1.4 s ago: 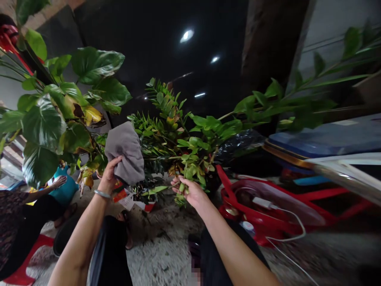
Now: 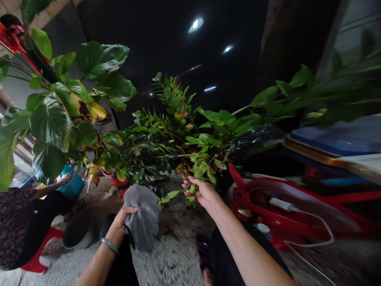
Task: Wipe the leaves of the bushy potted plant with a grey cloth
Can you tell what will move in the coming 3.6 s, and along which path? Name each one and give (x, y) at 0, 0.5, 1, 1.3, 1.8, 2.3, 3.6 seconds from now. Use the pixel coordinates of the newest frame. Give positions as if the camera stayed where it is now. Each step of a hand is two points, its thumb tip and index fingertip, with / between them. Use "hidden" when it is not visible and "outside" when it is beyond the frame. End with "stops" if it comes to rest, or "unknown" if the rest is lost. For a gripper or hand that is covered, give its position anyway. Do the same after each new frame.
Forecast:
grey cloth: (143, 214) (144, 202) (123, 178) (118, 152) (129, 149) (139, 157) (160, 171)
left hand: (136, 210)/(137, 206) (139, 198)/(139, 197) (117, 174)/(116, 175) (112, 156)/(111, 156) (125, 154)/(123, 151) (134, 158)/(131, 154) (160, 172)/(158, 167)
right hand: (188, 179)/(187, 177) (186, 179)/(186, 177) (176, 172)/(180, 172) (176, 169)/(180, 170) (178, 172)/(181, 171) (181, 175)/(182, 175) (178, 175)/(181, 176)

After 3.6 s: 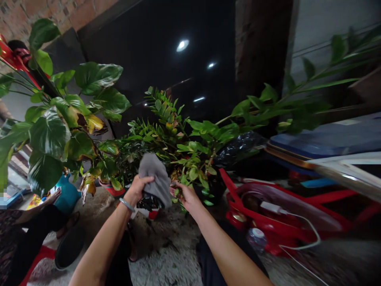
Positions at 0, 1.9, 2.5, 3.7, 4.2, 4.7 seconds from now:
grey cloth: (155, 179) (120, 177) (123, 169) (142, 181) (143, 165) (143, 159)
left hand: (154, 180)/(153, 175) (116, 178)/(114, 174) (121, 173)/(120, 171) (142, 183)/(140, 179) (143, 168)/(140, 165) (143, 166)/(139, 163)

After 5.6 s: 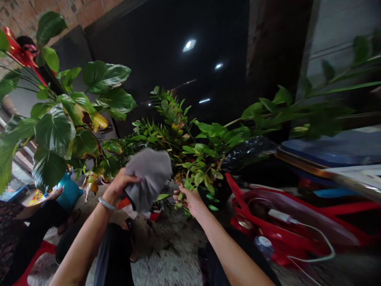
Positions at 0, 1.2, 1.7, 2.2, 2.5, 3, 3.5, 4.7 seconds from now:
grey cloth: (148, 176) (115, 164) (122, 172) (137, 177) (150, 173) (158, 169) (144, 222) (157, 226)
left hand: (139, 180)/(139, 171) (111, 168)/(109, 166) (114, 173)/(114, 171) (128, 174)/(128, 173) (148, 175)/(146, 171) (156, 175)/(153, 169) (133, 217)/(133, 213) (148, 217)/(149, 216)
right hand: (177, 187)/(178, 188) (178, 187)/(179, 187) (179, 187)/(180, 187) (179, 187)/(180, 188) (180, 187)/(180, 187) (179, 188)/(180, 189) (190, 199)/(195, 195) (155, 228)/(163, 227)

